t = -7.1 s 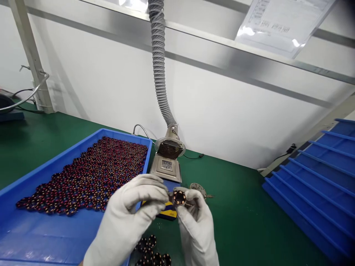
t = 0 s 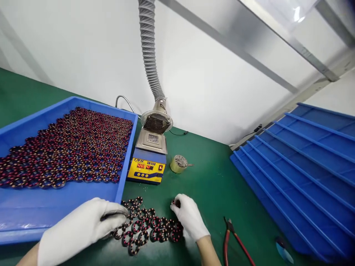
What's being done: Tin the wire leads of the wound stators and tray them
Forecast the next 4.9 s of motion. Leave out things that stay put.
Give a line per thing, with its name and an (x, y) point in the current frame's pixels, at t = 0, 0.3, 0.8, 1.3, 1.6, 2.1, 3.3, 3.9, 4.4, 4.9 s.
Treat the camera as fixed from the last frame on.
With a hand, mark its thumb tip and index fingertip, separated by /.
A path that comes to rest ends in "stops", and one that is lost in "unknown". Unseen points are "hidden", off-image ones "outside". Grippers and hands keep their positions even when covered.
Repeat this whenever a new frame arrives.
wound ring stator with red wire: (176, 204) (186, 168) (170, 169) (172, 172) (166, 169) (167, 165) (169, 169) (161, 173) (163, 174) (165, 167)
left hand: (124, 216)/(129, 218) (168, 183)/(171, 164) (171, 173)/(172, 162) (171, 170)/(173, 167) (164, 169)/(169, 159) (162, 166)/(169, 159) (166, 173)/(173, 160) (163, 167)/(160, 171) (153, 169)/(158, 174) (152, 168)/(160, 171)
right hand: (175, 205)/(175, 206) (188, 176)/(188, 160) (184, 163)/(173, 158) (188, 162)/(182, 167) (173, 164)/(169, 158) (168, 171)/(167, 158) (177, 166)/(172, 159) (170, 169)/(164, 162) (172, 173)/(166, 164) (169, 171)/(171, 168)

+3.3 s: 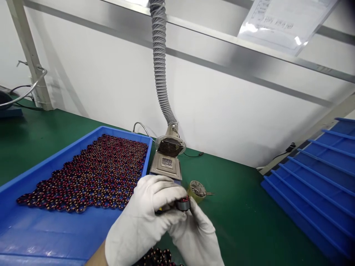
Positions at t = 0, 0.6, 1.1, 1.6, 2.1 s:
wound ring stator with red wire: (183, 203) (175, 208) (177, 209) (179, 201) (178, 204)
left hand: (180, 207)/(187, 193) (176, 202)/(174, 205) (167, 203)/(171, 209) (165, 201)/(173, 207) (167, 183)/(168, 182)
right hand: (191, 200)/(185, 191) (183, 203)/(177, 194) (186, 208)/(180, 196) (183, 205)/(186, 201) (171, 208)/(175, 221)

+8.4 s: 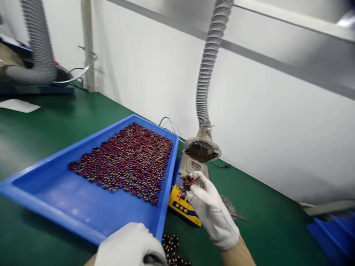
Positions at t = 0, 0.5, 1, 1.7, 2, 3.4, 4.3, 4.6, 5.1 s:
wound ring stator with red wire: (188, 183) (120, 184) (123, 196) stops
wound ring stator with copper and red wire: hidden hidden hidden (266, 225) (279, 244) (256, 228) (239, 234) (253, 231) (258, 228)
right hand: (188, 187)/(190, 179) (115, 201)/(118, 197) (187, 241)/(178, 238) (279, 234)/(261, 212) outside/(278, 238) (265, 233)/(246, 212) (258, 242)/(234, 217) (263, 235)/(240, 212) (271, 230)/(252, 214)

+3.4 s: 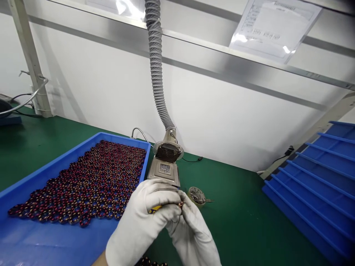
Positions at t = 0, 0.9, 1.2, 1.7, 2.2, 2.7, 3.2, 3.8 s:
wound ring stator with copper and red wire: (179, 205) (171, 215) (175, 208) (183, 205) (177, 212) (177, 205) (176, 210) (171, 210)
left hand: (178, 209)/(182, 202) (152, 197)/(149, 194) (173, 209)/(174, 187) (166, 217)/(175, 188) (162, 195)/(162, 190) (169, 198)/(168, 184) (167, 197)/(169, 190) (169, 196)/(169, 185)
right hand: (184, 206)/(178, 195) (179, 216)/(172, 203) (182, 209)/(176, 197) (190, 203)/(181, 196) (183, 209)/(176, 201) (171, 211)/(183, 218) (172, 214)/(175, 228) (170, 215)/(172, 227)

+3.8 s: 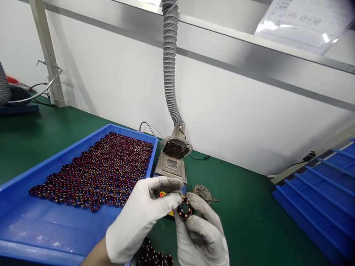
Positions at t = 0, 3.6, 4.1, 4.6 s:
wound ring stator with copper and red wire: (185, 208) (177, 161) (189, 151) (143, 180)
right hand: (181, 212)/(185, 224) (182, 163)/(176, 163) (183, 152)/(184, 150) (140, 183)/(145, 175)

